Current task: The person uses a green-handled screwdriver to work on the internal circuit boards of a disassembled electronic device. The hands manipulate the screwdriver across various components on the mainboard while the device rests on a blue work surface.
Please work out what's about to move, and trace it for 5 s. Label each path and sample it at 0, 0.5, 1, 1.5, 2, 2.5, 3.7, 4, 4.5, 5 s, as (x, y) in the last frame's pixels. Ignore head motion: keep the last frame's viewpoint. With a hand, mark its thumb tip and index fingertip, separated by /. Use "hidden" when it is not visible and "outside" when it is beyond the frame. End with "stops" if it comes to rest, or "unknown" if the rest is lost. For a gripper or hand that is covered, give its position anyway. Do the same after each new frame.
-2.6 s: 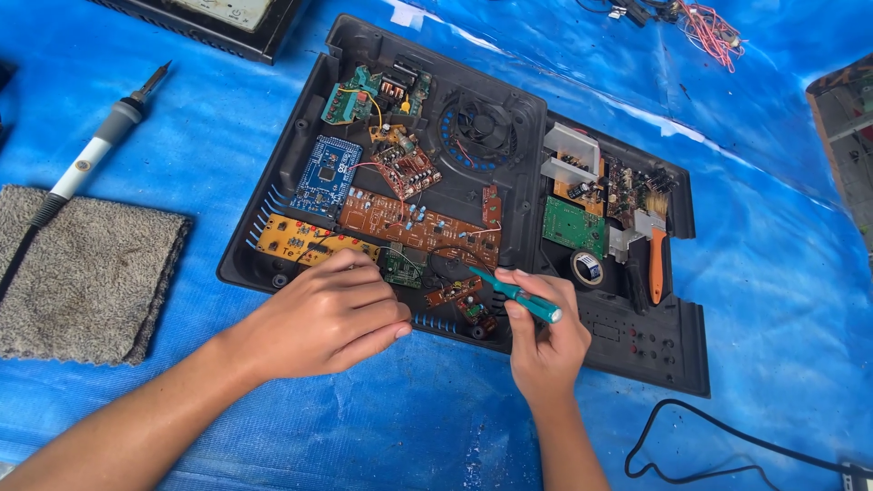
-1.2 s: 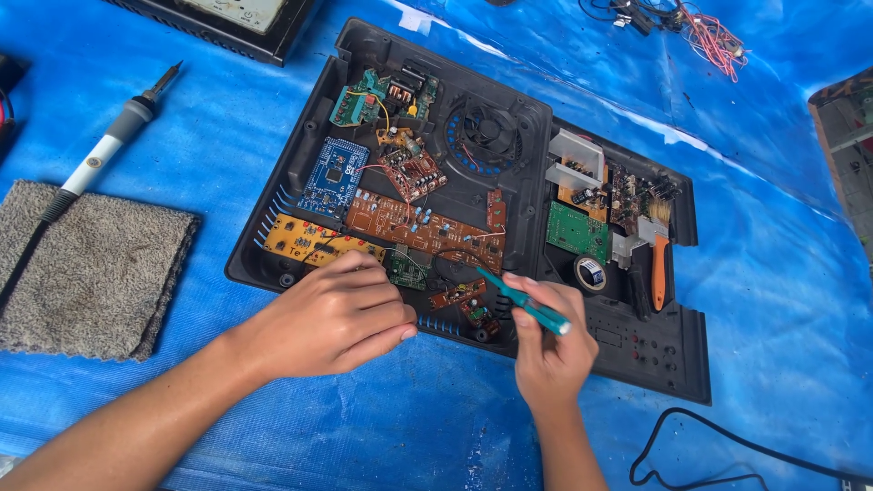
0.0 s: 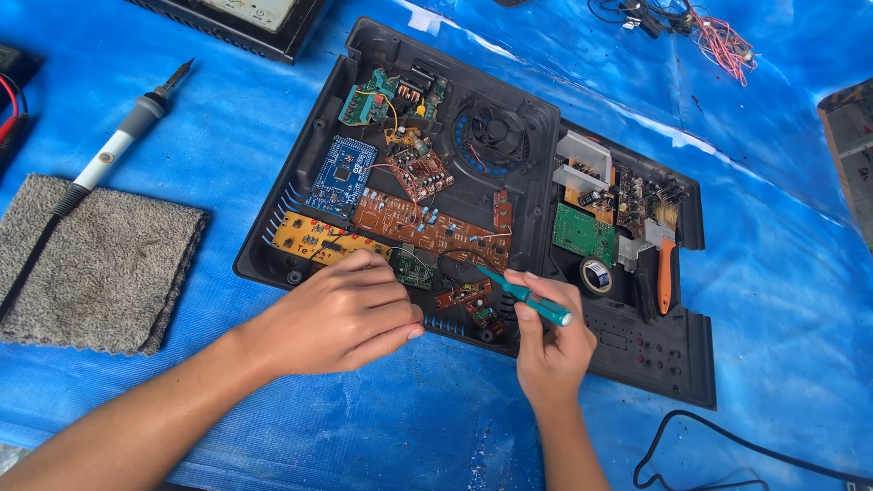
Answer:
green-handled screwdriver: (522, 295) (540, 301) (517, 294) (517, 291) (520, 294) (532, 302) (516, 294) (516, 293) (521, 298) (508, 291)
right hand: (525, 306)/(527, 281) (541, 315)/(544, 289) (517, 305)/(519, 280) (517, 303)/(520, 277) (518, 303)/(521, 280) (531, 315)/(535, 286) (517, 305)/(516, 278) (518, 306)/(516, 278) (519, 310)/(521, 280) (511, 302)/(510, 275)

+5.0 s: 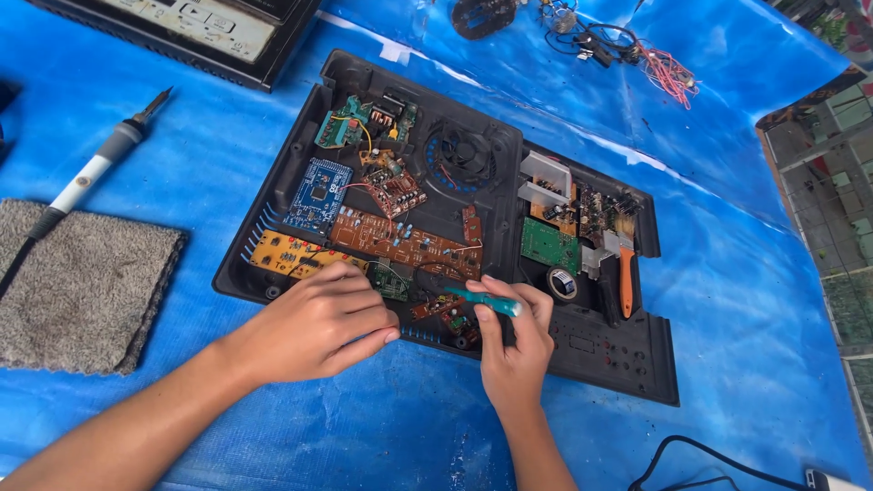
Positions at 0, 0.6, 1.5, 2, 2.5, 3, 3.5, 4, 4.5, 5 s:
green-handled screwdriver: (479, 299) (491, 302) (502, 302) (495, 297) (502, 299) (486, 298) (498, 298) (486, 293) (494, 301) (482, 297)
right hand: (482, 308)/(480, 283) (490, 312)/(493, 287) (504, 315)/(507, 287) (492, 304)/(490, 286) (500, 310)/(503, 288) (487, 308)/(486, 285) (498, 304)/(497, 288) (490, 300)/(484, 281) (491, 312)/(493, 290) (479, 304)/(477, 285)

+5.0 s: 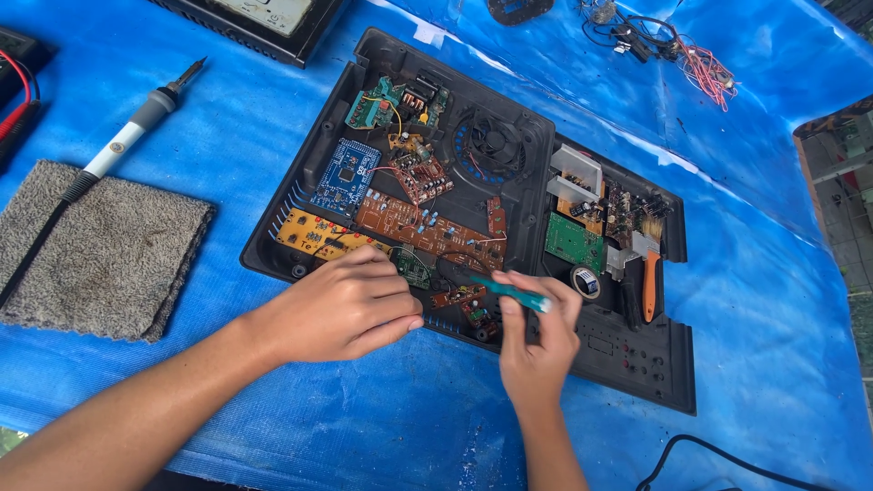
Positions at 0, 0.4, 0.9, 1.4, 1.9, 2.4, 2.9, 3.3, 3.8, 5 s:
green-handled screwdriver: (509, 292) (519, 294) (541, 304) (517, 292) (521, 296) (509, 292) (528, 296) (514, 291) (530, 295) (513, 290)
right hand: (506, 299)/(505, 279) (521, 301)/(521, 281) (541, 317)/(545, 295) (516, 303)/(516, 280) (519, 304)/(522, 282) (511, 298)/(505, 283) (530, 306)/(532, 285) (514, 301)/(516, 278) (530, 307)/(533, 284) (511, 297)/(506, 282)

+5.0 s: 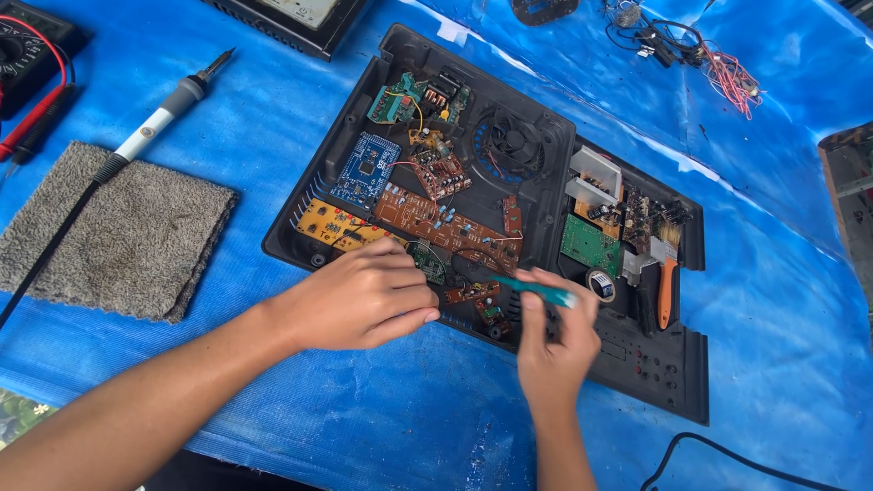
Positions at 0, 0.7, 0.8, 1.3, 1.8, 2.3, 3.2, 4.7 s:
green-handled screwdriver: (529, 288) (525, 286) (541, 289) (536, 292) (547, 296) (536, 291) (548, 301) (529, 287)
right hand: (528, 295)/(522, 280) (529, 294)/(525, 271) (542, 300)/(543, 279) (535, 298)/(529, 280) (546, 307)/(550, 283) (535, 299)/(536, 279) (548, 313)/(549, 288) (531, 296)/(540, 270)

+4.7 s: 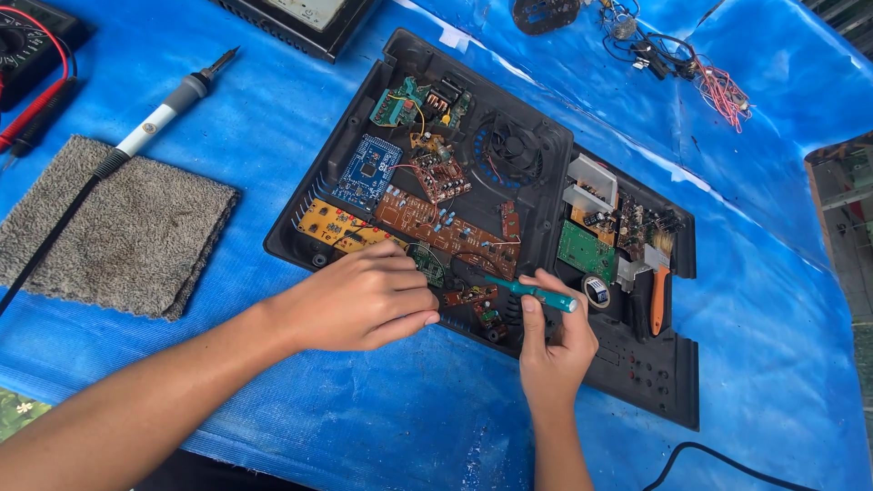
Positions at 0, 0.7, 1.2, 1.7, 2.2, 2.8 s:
green-handled screwdriver: (527, 291) (523, 292) (519, 293) (513, 295) (578, 291) (731, 337)
right hand: (529, 299)/(538, 274) (525, 298)/(527, 287) (518, 299)/(520, 286) (510, 299)/(513, 283) (584, 302)/(606, 305) (735, 349)/(733, 369)

